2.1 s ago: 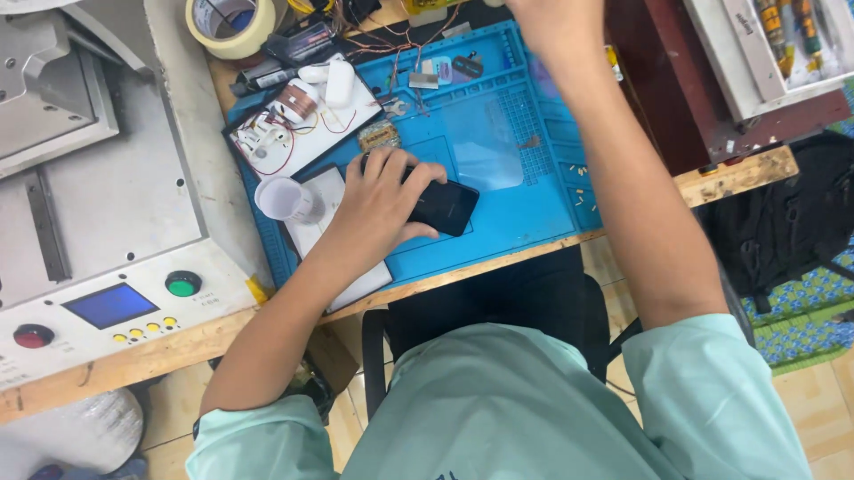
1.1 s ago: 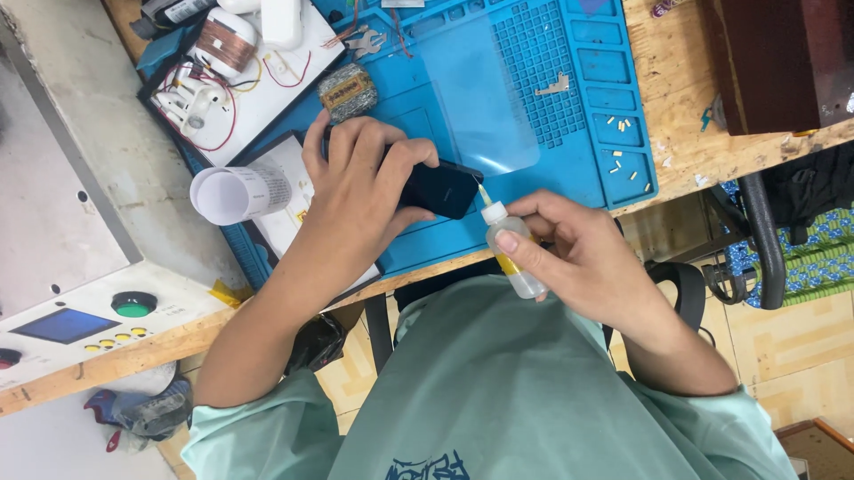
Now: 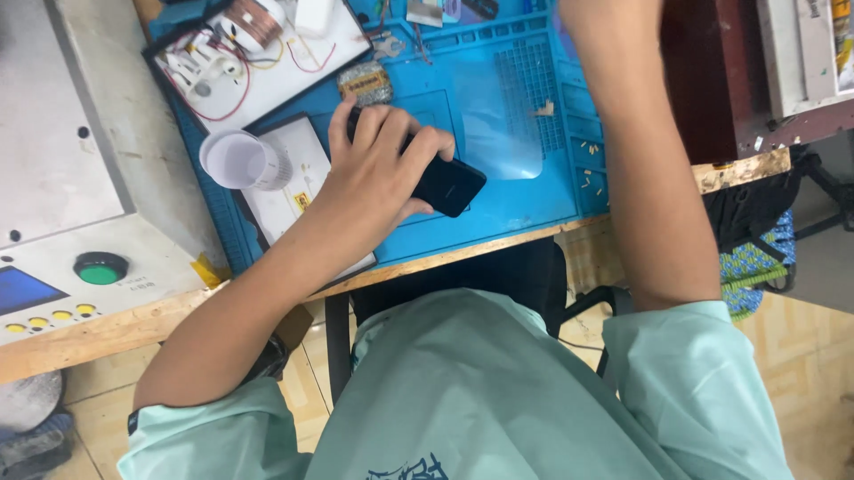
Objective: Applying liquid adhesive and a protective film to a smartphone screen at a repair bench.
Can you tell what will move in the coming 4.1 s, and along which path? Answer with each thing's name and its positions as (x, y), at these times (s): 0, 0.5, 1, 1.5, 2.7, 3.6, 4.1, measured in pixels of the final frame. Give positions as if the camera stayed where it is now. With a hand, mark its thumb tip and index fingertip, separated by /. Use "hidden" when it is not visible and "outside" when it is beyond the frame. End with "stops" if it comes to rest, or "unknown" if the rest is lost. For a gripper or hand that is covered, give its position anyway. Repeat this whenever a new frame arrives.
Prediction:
black Nokia smartphone: (416, 165) (415, 148) (411, 145) stops
clear plastic film sheet: (498, 113) (501, 115) (538, 95) (541, 104) stops
left hand: (432, 209)/(437, 150) (404, 136)/(434, 144) (397, 130)/(432, 142) stops

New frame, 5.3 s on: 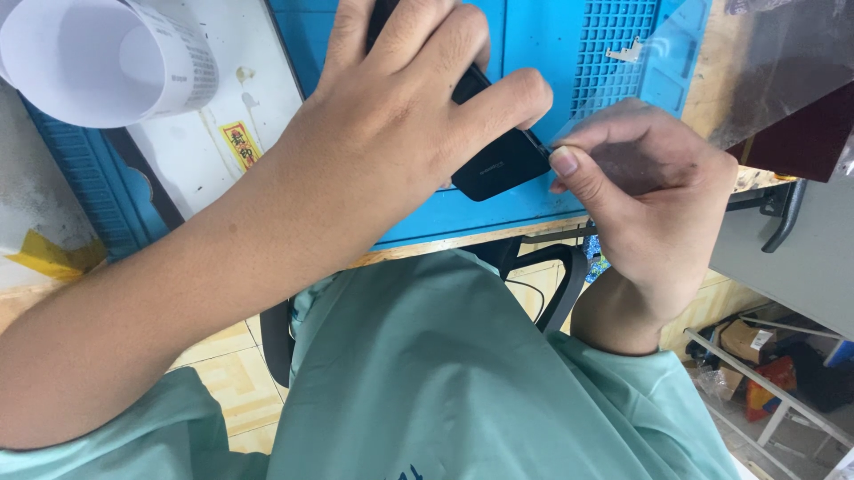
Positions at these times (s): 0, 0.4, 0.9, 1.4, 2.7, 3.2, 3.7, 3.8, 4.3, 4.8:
black Nokia smartphone: (456, 96) (459, 95) (461, 92) (460, 92) (451, 92) (444, 110) (450, 120) (451, 120) (447, 114) (444, 112)
small squeeze bottle with yellow label: hidden hidden hidden hidden hidden hidden hidden (744, 228) (546, 255) (542, 255)
clear plastic film sheet: (677, 80) (677, 76) (659, 76) (649, 74) (652, 71) (601, 43) stops
left hand: (440, 71)/(492, 105) (415, 77)/(489, 100) (419, 64)/(482, 94) (419, 62)/(477, 100) (410, 110)/(482, 103) (435, 196)/(495, 104) (447, 189)/(496, 105) stops
right hand: (554, 149)/(572, 147) (555, 145)/(573, 146) (552, 124)/(574, 134) (545, 123)/(565, 130) (543, 134)/(566, 135) outside unknown

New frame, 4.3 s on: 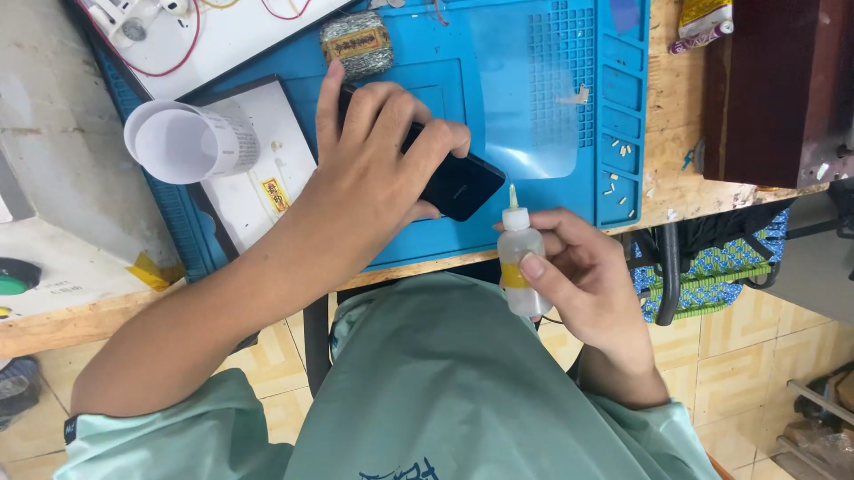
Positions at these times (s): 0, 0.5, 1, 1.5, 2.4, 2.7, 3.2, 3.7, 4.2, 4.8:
black Nokia smartphone: (423, 155) (422, 154) (424, 154) (418, 149) (425, 145) (426, 144) stops
small squeeze bottle with yellow label: (523, 264) (518, 263) (602, 219) hidden hidden hidden hidden hidden hidden hidden
clear plastic film sheet: (527, 93) (527, 93) (527, 93) (527, 93) (551, 108) (566, 95) (548, 104) (572, 102) (587, 102) (581, 100)
left hand: (437, 212)/(451, 147) (439, 216)/(452, 144) (438, 212)/(451, 145) (432, 211)/(454, 132) (435, 210)/(446, 141) (430, 215)/(442, 144) (430, 213)/(439, 141) (440, 196)/(439, 133) stops
right hand: (520, 258)/(510, 227) (517, 259)/(505, 229) (613, 226)/(620, 176) outside (504, 178)/(516, 170) (501, 172)/(511, 175) (494, 167)/(501, 171) (499, 168)/(513, 163) stops

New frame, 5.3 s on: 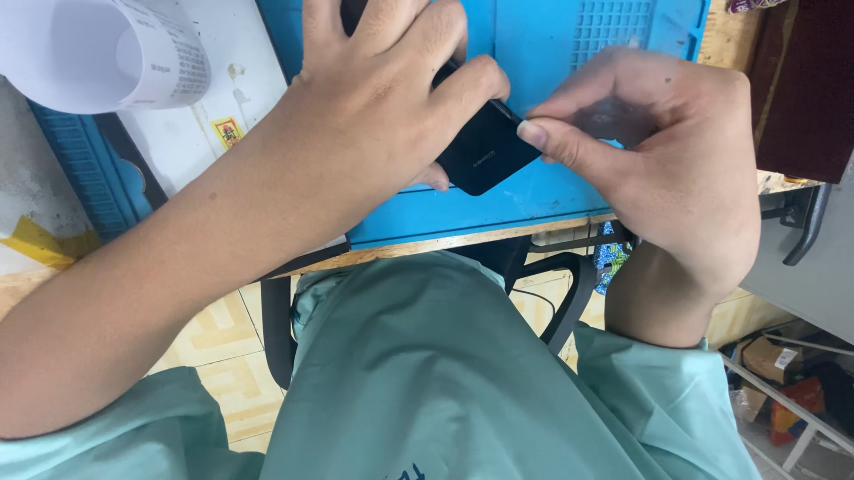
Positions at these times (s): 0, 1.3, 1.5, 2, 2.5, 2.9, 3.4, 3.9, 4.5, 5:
clear plastic film sheet: (627, 47) (617, 57) (617, 57) (625, 58) (627, 58) (631, 59) (636, 62) (641, 66) (624, 76) (617, 71)
left hand: (435, 174)/(457, 78) (438, 186)/(449, 76) (436, 188)/(450, 76) (442, 186)/(451, 74) (440, 196)/(450, 77) (437, 198)/(449, 77) (440, 192)/(454, 75) (442, 191)/(451, 79) (437, 188)/(450, 78) (436, 187)/(448, 77)
right hand: (519, 123)/(541, 120) (524, 131)/(555, 129) (525, 133)/(559, 129) (525, 135)/(556, 129) (525, 133)/(557, 132) (527, 135)/(554, 135) (528, 133)/(552, 138) (530, 134)/(551, 137) (545, 131)/(555, 130) (531, 120)/(549, 126)

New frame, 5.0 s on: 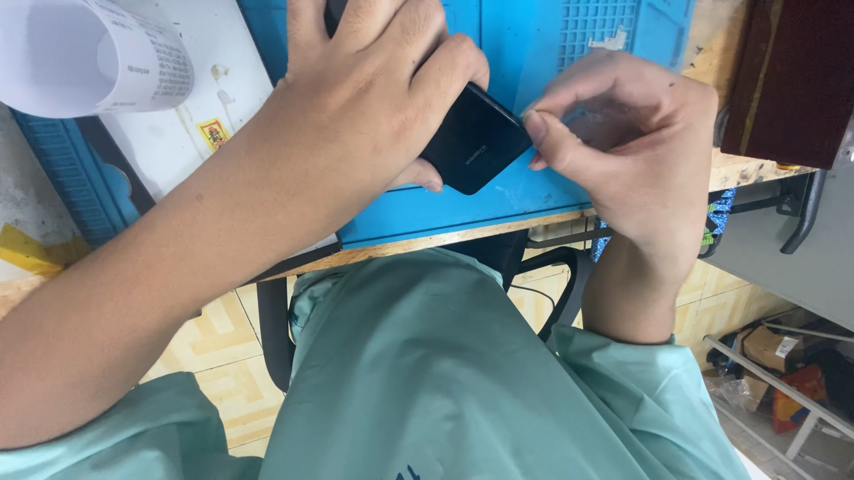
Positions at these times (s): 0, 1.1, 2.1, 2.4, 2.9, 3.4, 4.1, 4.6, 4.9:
black Nokia smartphone: (426, 81) (432, 106) (455, 202) (433, 189) (433, 177) (430, 189) (427, 189) (424, 190) (413, 180)
clear plastic film sheet: (607, 60) (569, 36) (591, 111) (570, 107) (571, 113) (577, 127) (591, 143) (590, 137) (573, 120)
left hand: (430, 183)/(437, 71) (434, 195)/(442, 71) (378, 194)/(505, 155) (365, 177)/(476, 146) (372, 182)/(476, 141) (366, 196)/(472, 148) (363, 201)/(467, 150) (360, 201)/(465, 146) (339, 185)/(440, 119)
right hand: (522, 112)/(540, 117) (521, 166)/(530, 116) (530, 234)/(526, 204) (513, 227)/(518, 208) (512, 225)/(517, 217) (506, 241)/(513, 236) (506, 245)/(512, 240) (501, 245)/(511, 241) (552, 213)/(603, 169)

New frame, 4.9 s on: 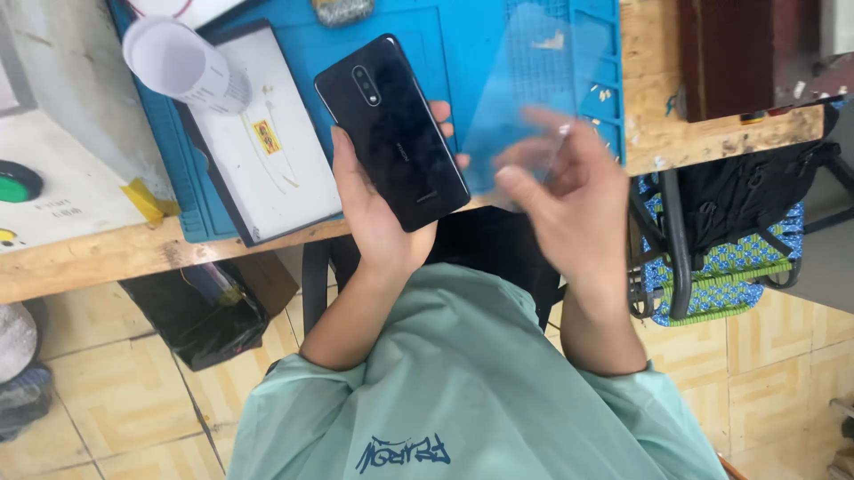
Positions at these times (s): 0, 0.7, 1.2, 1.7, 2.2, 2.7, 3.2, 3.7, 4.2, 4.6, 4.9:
black Nokia smartphone: (392, 133) (380, 122) (376, 118) (379, 119) (378, 118) (380, 115) (383, 118) (382, 125) (400, 123) stops
small squeeze bottle with yellow label: hidden hidden (521, 235) (514, 220) (512, 219) (530, 201) outside outside hidden hidden hidden
clear plastic film sheet: (536, 101) (484, 91) (484, 91) (484, 91) (484, 91) (484, 91) (484, 91) (502, 111) (552, 114) (554, 106) (548, 116)
left hand: (337, 134)/(409, 90) (324, 122)/(372, 78) (319, 132)/(385, 75) (321, 138)/(389, 80) (322, 137)/(388, 80) (324, 131)/(391, 75) (324, 129)/(392, 76) (323, 140)/(415, 98) (347, 126)/(446, 103) (355, 126)/(452, 112) (351, 124)/(449, 112)
right hand: (508, 155)/(539, 111) outside (519, 220)/(496, 212) (495, 220)/(499, 195) (493, 218)/(496, 194) (511, 198)/(516, 173) outside (545, 189)/(511, 170) (482, 182)/(487, 181) (474, 183)/(486, 180) (474, 186)/(485, 190)

